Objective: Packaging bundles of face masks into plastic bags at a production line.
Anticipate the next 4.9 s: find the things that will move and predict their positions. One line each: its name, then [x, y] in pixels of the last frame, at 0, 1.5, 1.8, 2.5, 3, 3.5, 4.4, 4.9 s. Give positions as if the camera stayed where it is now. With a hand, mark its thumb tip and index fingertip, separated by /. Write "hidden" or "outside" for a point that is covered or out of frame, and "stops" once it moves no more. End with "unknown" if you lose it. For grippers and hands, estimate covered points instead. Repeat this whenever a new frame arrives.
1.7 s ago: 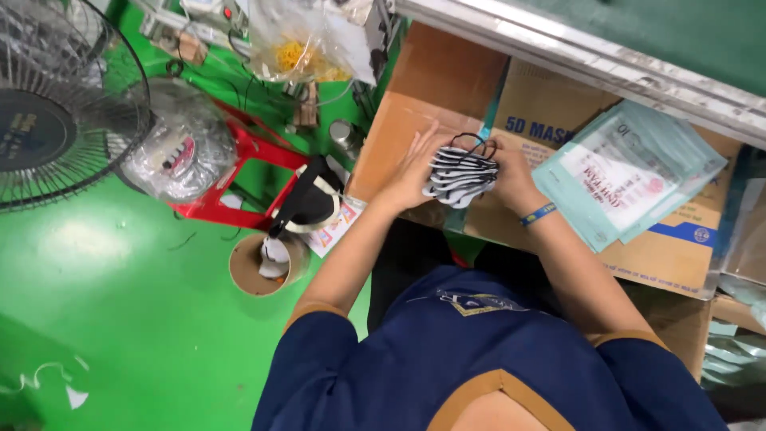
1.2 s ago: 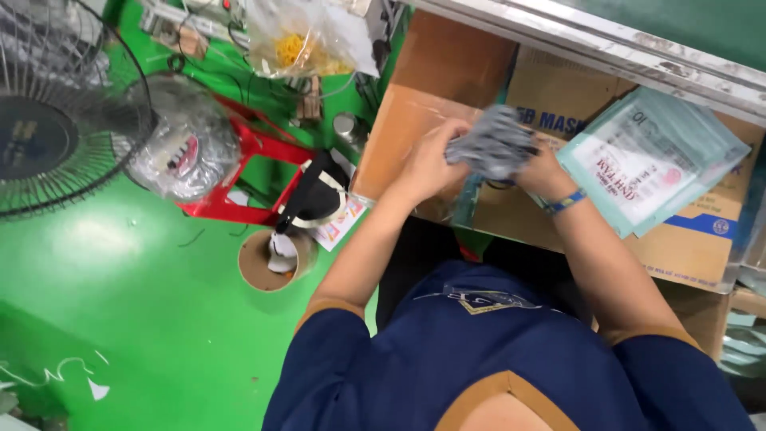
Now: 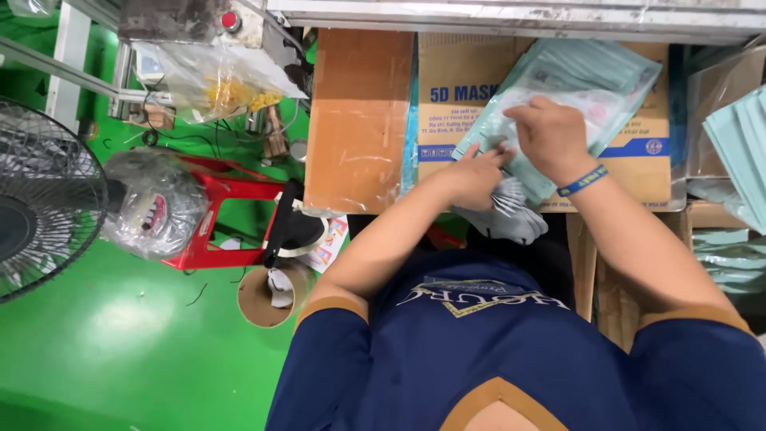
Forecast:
bundle of grey face masks: [507, 213] [518, 230] [512, 238] [565, 195] outside outside [481, 175] outside
mint-green printed plastic bag: [545, 120] [518, 216] [511, 226] [582, 183] outside [647, 4] [495, 156] outside
left hand: [484, 202]/[498, 180] [495, 213]/[495, 176] [483, 210]/[483, 199] [544, 152]/[527, 157] outside [501, 17]/outside [481, 142]/[469, 134] outside
right hand: [524, 129]/[514, 114] [526, 192]/[523, 181] [513, 200]/[519, 189] [676, 162]/[676, 143] [629, 170]/[621, 165] outside [562, 125]/[555, 115] [663, 112]/[652, 122]

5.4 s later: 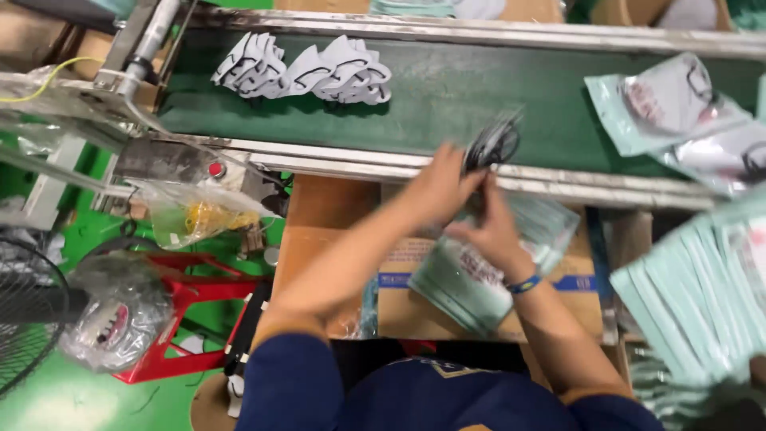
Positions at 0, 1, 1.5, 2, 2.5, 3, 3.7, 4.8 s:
bundle of grey face masks: [488, 153] [340, 301] [327, 283] [316, 286] [332, 294] [352, 285] [378, 314] [432, 271]
mint-green printed plastic bag: [485, 266] [485, 266] [485, 266] [485, 266] [485, 266] [485, 266] [467, 256] [481, 269]
left hand: [473, 173]/[459, 153] [346, 307]/[331, 264] [333, 303]/[333, 284] [321, 306]/[320, 291] [327, 311]/[321, 271] [336, 296]/[335, 268] [353, 327]/[368, 277] [416, 281]/[418, 264]
right hand: [448, 227]/[481, 170] [357, 304]/[345, 278] [365, 267]/[367, 256] [353, 296]/[359, 286] [353, 315]/[340, 261] [353, 299]/[344, 280] [441, 300]/[450, 294] [436, 292]/[433, 268]

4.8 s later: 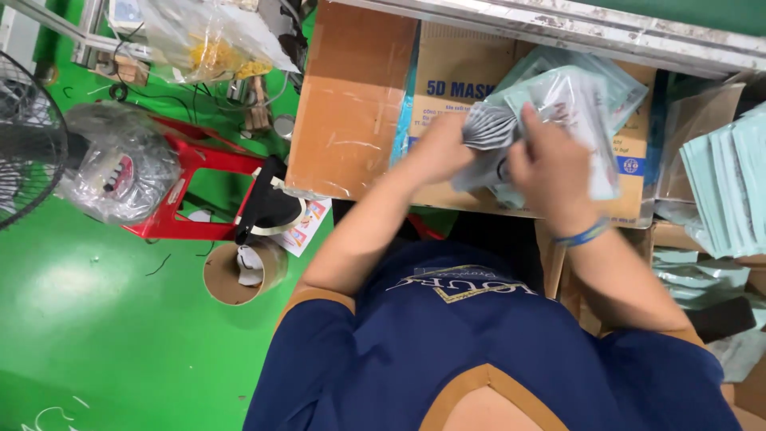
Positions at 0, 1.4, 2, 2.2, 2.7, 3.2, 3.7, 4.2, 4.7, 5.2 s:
bundle of grey face masks: [493, 141] [502, 242] outside outside outside hidden hidden hidden hidden hidden
mint-green printed plastic bag: [560, 129] [505, 233] outside outside outside hidden hidden hidden hidden hidden
bundle of grey face masks: hidden outside outside outside [532, 51] [468, 230] [405, 136] [398, 152] [434, 129] [492, 187]
mint-green printed plastic bag: hidden [543, 124] [543, 124] [543, 124] [543, 124] [543, 124] [543, 124] [543, 124] [543, 124] [537, 100]
left hand: [481, 146]/[484, 129] [485, 209]/[474, 199] outside outside [552, 77]/[519, 87] [462, 243]/[474, 219] [408, 175]/[399, 108] [416, 175]/[395, 118] [426, 178]/[425, 133] [478, 197]/[487, 157]
right hand: [516, 146]/[515, 121] [543, 211]/[535, 200] [629, 145]/[627, 137] [573, 124]/[571, 113] [494, 126]/[520, 78] [506, 258]/[496, 230] [413, 177]/[416, 114] [408, 165]/[408, 108] [428, 177]/[430, 150] [513, 145]/[520, 138]

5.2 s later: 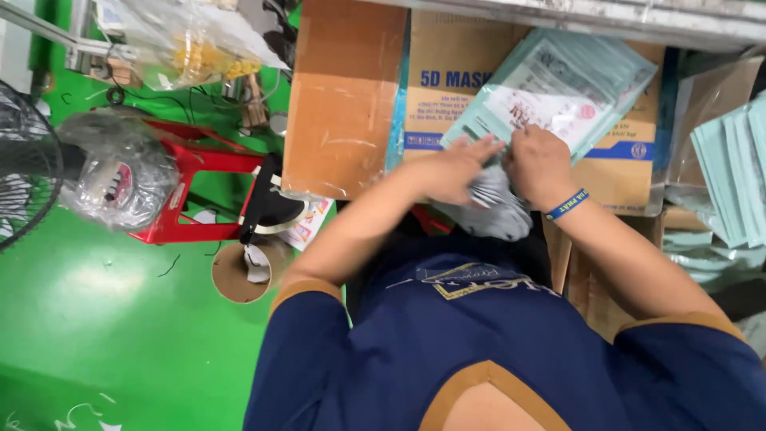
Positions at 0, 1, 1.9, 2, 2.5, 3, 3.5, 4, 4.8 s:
bundle of grey face masks: [491, 206] [515, 134] [520, 236] [528, 231] [621, 72] outside hidden hidden hidden
mint-green printed plastic bag: [536, 110] [565, 130] [504, 215] [512, 213] [587, 82] outside stops
bundle of grey face masks: outside outside outside outside outside outside [476, 106] [404, 157] [406, 144]
left hand: [478, 211]/[487, 169] [488, 155]/[498, 143] [501, 206]/[504, 190] [500, 205]/[500, 195] unknown
right hand: [513, 156]/[520, 148] [496, 166]/[507, 122] [522, 202]/[527, 196] [536, 195]/[538, 190] [747, 139]/[750, 120] [556, 112]/[558, 105] [498, 140]/[502, 110] [411, 176]/[398, 129] [411, 172]/[412, 124]

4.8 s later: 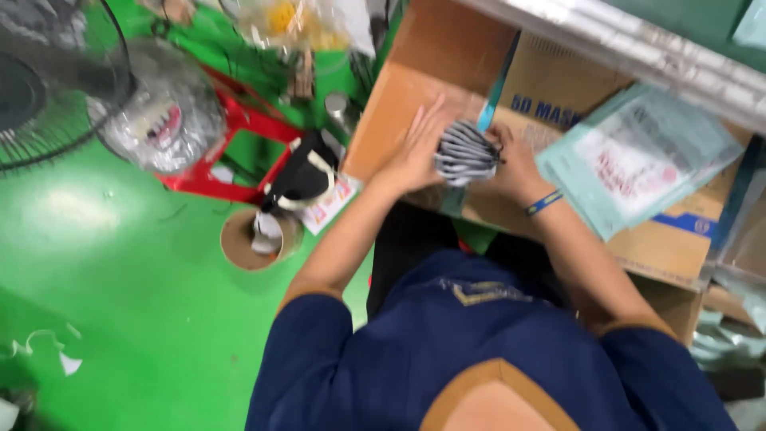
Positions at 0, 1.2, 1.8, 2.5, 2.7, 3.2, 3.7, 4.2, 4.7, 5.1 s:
bundle of grey face masks: [467, 153] [536, 239] [543, 243] [581, 208] [563, 178] [592, 152] [579, 270] [582, 281] outside outside
mint-green printed plastic bag: [625, 168] [619, 158] [624, 152] [621, 173] [676, 186] [656, 152] [581, 261] [582, 272] outside outside
left hand: [456, 180]/[457, 125] [538, 241]/[541, 217] [550, 246]/[560, 217] [566, 208]/[580, 194] [557, 174]/[571, 158] [567, 177]/[575, 168] [581, 253]/[587, 238] [601, 239]/[601, 230] outside outside
right hand: [468, 182]/[483, 136] [592, 183]/[600, 176] [603, 167]/[613, 151] [647, 182]/[628, 173] [630, 186]/[626, 171] [584, 194]/[612, 153] [609, 257]/[606, 233] [688, 259]/[686, 249] outside/[757, 211] [675, 102]/[709, 75]

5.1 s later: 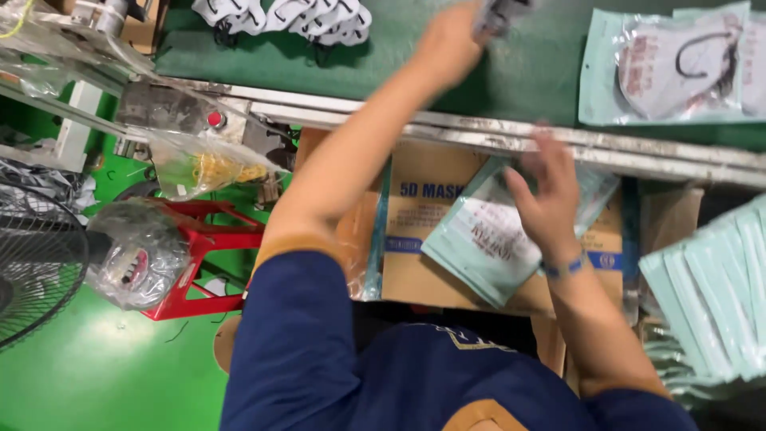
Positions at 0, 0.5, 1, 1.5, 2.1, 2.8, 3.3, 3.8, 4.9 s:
bundle of grey face masks: [497, 14] [440, 215] [365, 232] [367, 234] [379, 256] [364, 302] [452, 306] [464, 304] [468, 221]
mint-green printed plastic bag: [497, 233] [497, 233] [497, 233] [497, 233] [497, 233] [497, 233] [494, 213] [495, 212] [496, 246]
left hand: [476, 41]/[481, 19] [418, 243]/[399, 160] [366, 250]/[350, 204] [372, 258]/[349, 204] [373, 263]/[356, 219] [350, 287]/[360, 258] [428, 300]/[444, 281] [445, 295]/[473, 278] [451, 232]/[455, 218]
right hand: [506, 172]/[524, 145] [449, 247]/[450, 220] [383, 246]/[376, 213] [383, 266]/[373, 212] [395, 249]/[397, 223] [428, 284]/[426, 271] [483, 249]/[485, 243] [483, 245]/[490, 234] [443, 249]/[443, 216]

